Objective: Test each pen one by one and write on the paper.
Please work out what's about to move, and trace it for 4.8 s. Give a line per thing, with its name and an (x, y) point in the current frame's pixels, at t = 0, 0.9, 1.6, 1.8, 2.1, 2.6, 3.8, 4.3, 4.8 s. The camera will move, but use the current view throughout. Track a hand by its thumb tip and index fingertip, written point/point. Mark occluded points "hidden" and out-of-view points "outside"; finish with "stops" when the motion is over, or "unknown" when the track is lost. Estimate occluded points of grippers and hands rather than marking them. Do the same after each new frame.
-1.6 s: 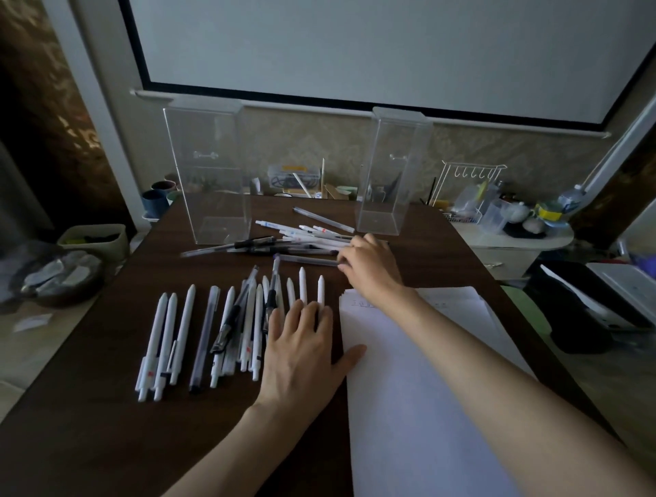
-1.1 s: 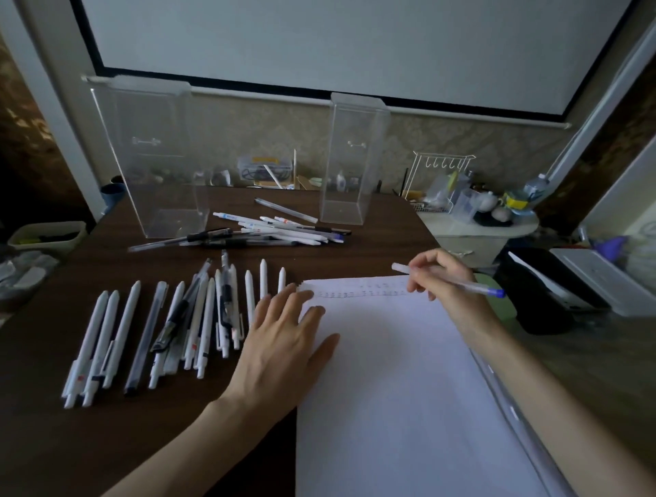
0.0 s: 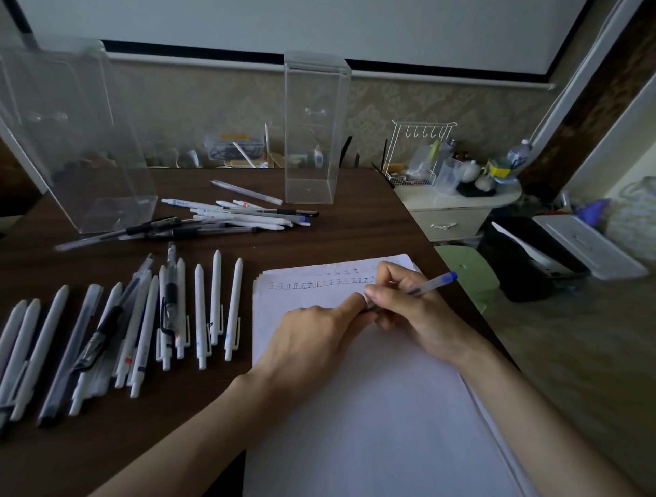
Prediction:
translucent pen with blue end: (405, 294) (436, 249) (430, 250) (430, 249) (429, 251) (438, 257) (376, 247) (201, 301) (218, 289)
left hand: (378, 317)/(369, 306) (382, 333)/(376, 305) (383, 331)/(376, 302) (382, 332)/(378, 301) (382, 332)/(377, 304) (336, 297)/(342, 268) (335, 290)/(334, 280) (190, 324)/(176, 324) (226, 336)/(235, 310)
right hand: (365, 289)/(384, 302) (391, 260)/(407, 267) (387, 264)/(407, 270) (387, 262)/(407, 268) (385, 263)/(402, 270) (379, 244)/(397, 260) (338, 233)/(341, 268) (272, 223)/(264, 217) (260, 217)/(246, 202)

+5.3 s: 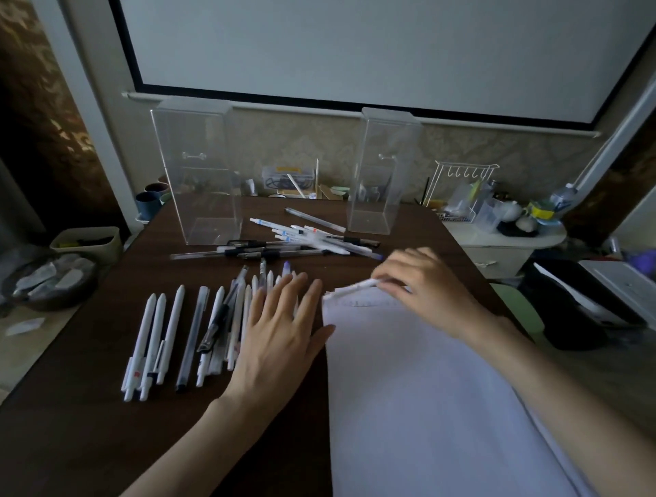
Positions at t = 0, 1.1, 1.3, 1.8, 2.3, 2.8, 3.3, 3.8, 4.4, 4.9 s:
white click pen with red label: (367, 284) (483, 302) (517, 293) (482, 281) (473, 271) (473, 270) (473, 271) (486, 276) (437, 309) (325, 289)
white sheet of paper with writing: (425, 389) (423, 408) (416, 401) (411, 387) stops
left hand: (329, 325)/(313, 286) (419, 384)/(422, 351) (430, 364)/(421, 352) (467, 365)/(461, 321) (466, 362)/(461, 320) (467, 363)/(460, 321) (465, 363)/(462, 319) (466, 359)/(451, 318) (450, 350)/(450, 315) (351, 344)/(341, 294)
right hand: (378, 277)/(377, 275) (423, 294)/(452, 308) (496, 267)/(483, 258) (435, 281)/(447, 285) (435, 282)/(450, 289) (437, 282)/(454, 289) (436, 283)/(452, 290) (438, 260)/(451, 280) (418, 281)/(411, 270) (401, 294)/(390, 273)

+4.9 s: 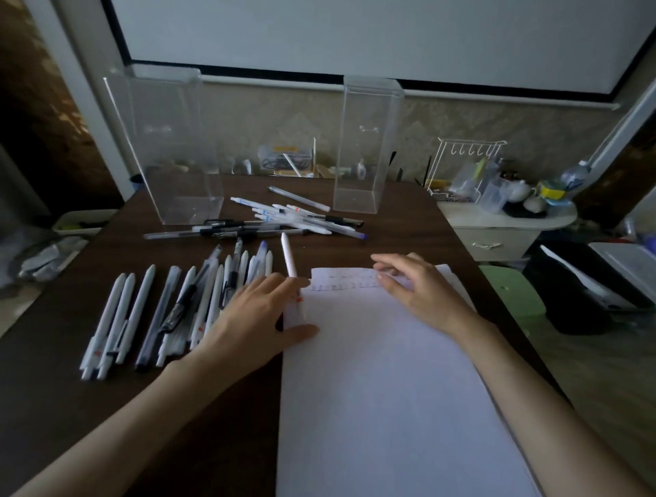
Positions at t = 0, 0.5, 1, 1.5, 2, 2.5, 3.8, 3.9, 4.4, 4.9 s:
white click pen with red label: (291, 268) (280, 292) stops
translucent pen with blue end: (335, 227) (334, 228) (345, 230) (374, 285) (410, 302) (513, 273) (457, 255) (455, 255) (464, 257) (461, 262)
left hand: (319, 325)/(314, 274) (331, 346)/(329, 311) (335, 360)/(341, 325) (330, 292)/(321, 292) (379, 320)/(366, 324) (418, 318)/(408, 274) (404, 310)/(408, 297) (389, 302)/(400, 288) (400, 284)/(397, 286) (419, 285)/(407, 291)
right hand: (378, 275)/(370, 253) (361, 239)/(356, 232) (365, 240)/(368, 240) (402, 290)/(404, 286) (385, 308)/(384, 307) (449, 255)/(451, 271) (419, 266)/(436, 272) (417, 269)/(434, 274) (415, 256)/(434, 270) (459, 218)/(436, 259)

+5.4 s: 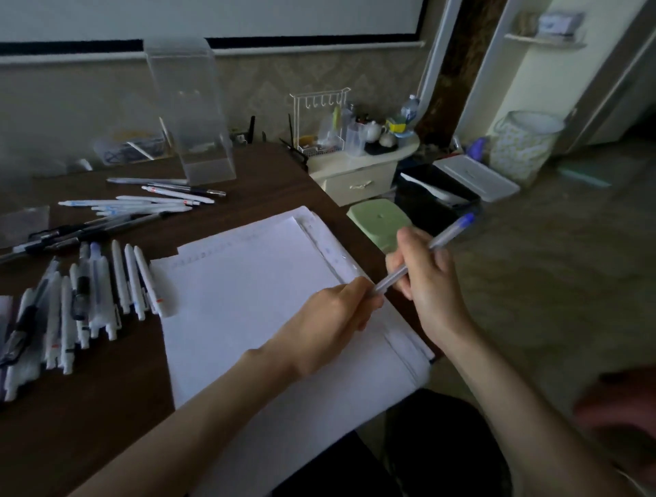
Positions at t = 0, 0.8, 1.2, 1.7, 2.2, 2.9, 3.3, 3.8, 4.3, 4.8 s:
white click pen with red label: (178, 195) (178, 195) (178, 195) (174, 194) (245, 235) (275, 220) (280, 210) (300, 205) (292, 189) (292, 189)
left hand: (383, 295)/(374, 308) (376, 304)/(371, 280) (245, 286)/(243, 274) (232, 289)/(235, 281) (230, 288)/(232, 281) (230, 288)/(234, 281) (233, 288)/(236, 280) (300, 268)/(299, 241) stops
right hand: (394, 228)/(401, 266) (447, 277)/(441, 286) (263, 222)/(264, 230) (203, 194)/(210, 196) (284, 237)/(281, 235) (242, 234)/(272, 238) (275, 191)/(275, 182) (270, 208)/(277, 214) (276, 214)/(289, 214) (278, 215)/(290, 214)

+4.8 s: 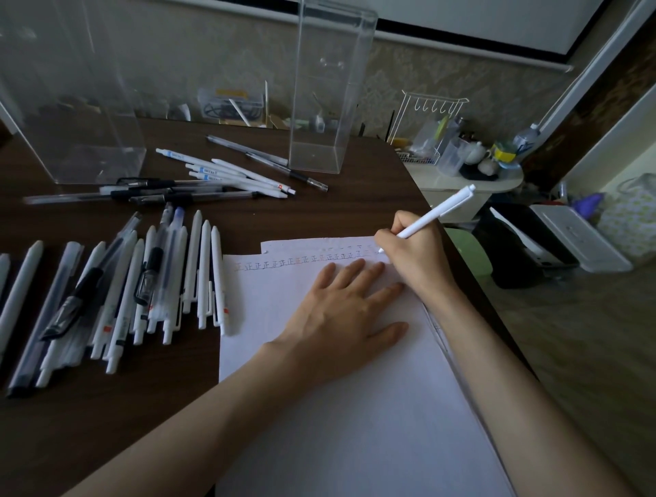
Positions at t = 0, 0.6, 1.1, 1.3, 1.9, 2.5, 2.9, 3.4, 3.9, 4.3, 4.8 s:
white click pen with red label: (427, 218) (422, 219) (383, 252) (384, 257) (154, 227) (101, 255) (94, 274) stops
clear pen with black grip and cap: (195, 197) (195, 197) (195, 197) (195, 197) (195, 197) (192, 197) (208, 256) (327, 357) (309, 229) (295, 244) (295, 243)
white sheet of paper with writing: (338, 357) (338, 357) (338, 357) (338, 357) (338, 357) (338, 357) (338, 357) (338, 357) (338, 357) (362, 356) (350, 355)
left hand: (404, 320)/(403, 275) (403, 319)/(403, 278) (401, 303)/(382, 231) (401, 306)/(399, 252) (224, 297)/(204, 253) (175, 290)/(169, 266) (175, 276)/(174, 235) (267, 370)/(276, 343) (289, 391)/(271, 334) (236, 352)/(258, 315) (229, 357)/(239, 324)
right hand: (381, 236)/(402, 242) (377, 237)/(398, 244) (375, 232)/(367, 210) (373, 224)/(358, 205) (280, 208)/(268, 198) (238, 193)/(241, 189) (267, 253)/(265, 246) (274, 336)/(286, 355) (249, 233)/(268, 243) (260, 248)/(274, 260) (264, 252)/(282, 261)

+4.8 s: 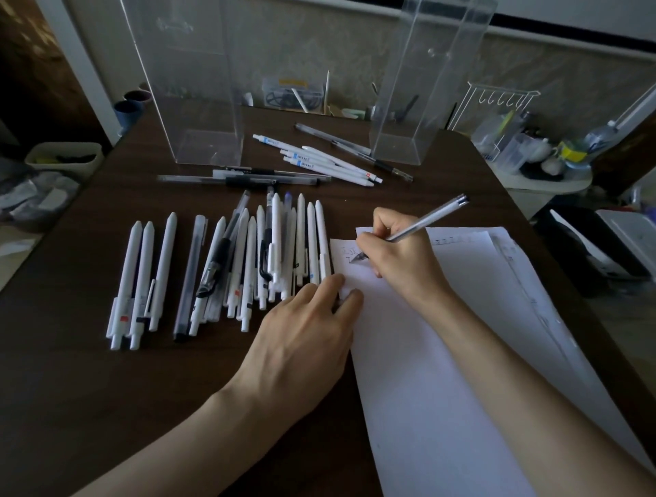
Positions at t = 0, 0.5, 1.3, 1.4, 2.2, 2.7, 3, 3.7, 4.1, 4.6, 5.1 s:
clear pen with black grip and cap: (410, 230) (409, 230) (436, 223) (436, 225) (303, 176) (240, 222) (250, 239) stops
frosted pen with black end: (265, 177) (265, 177) (265, 177) (265, 177) (265, 177) (271, 177) (291, 187) (410, 276) (452, 241) (416, 231) (414, 227)
left hand: (335, 330)/(342, 301) (340, 326)/(344, 300) (348, 281)/(331, 272) (345, 286)/(332, 271) (299, 245)/(292, 217) (279, 251)/(257, 265) (288, 253)/(270, 222) (364, 298)/(351, 297) (376, 294)/(341, 248) (381, 327)/(358, 288) (377, 323)/(354, 285)
right hand: (364, 237)/(384, 246) (362, 238)/(379, 248) (398, 182)/(374, 227) (392, 188)/(374, 238) (355, 147)/(324, 190) (303, 177)/(302, 177) (336, 194)/(330, 193) (366, 283)/(372, 292) (428, 224)/(391, 241) (364, 236)/(382, 251) (364, 237)/(382, 250)

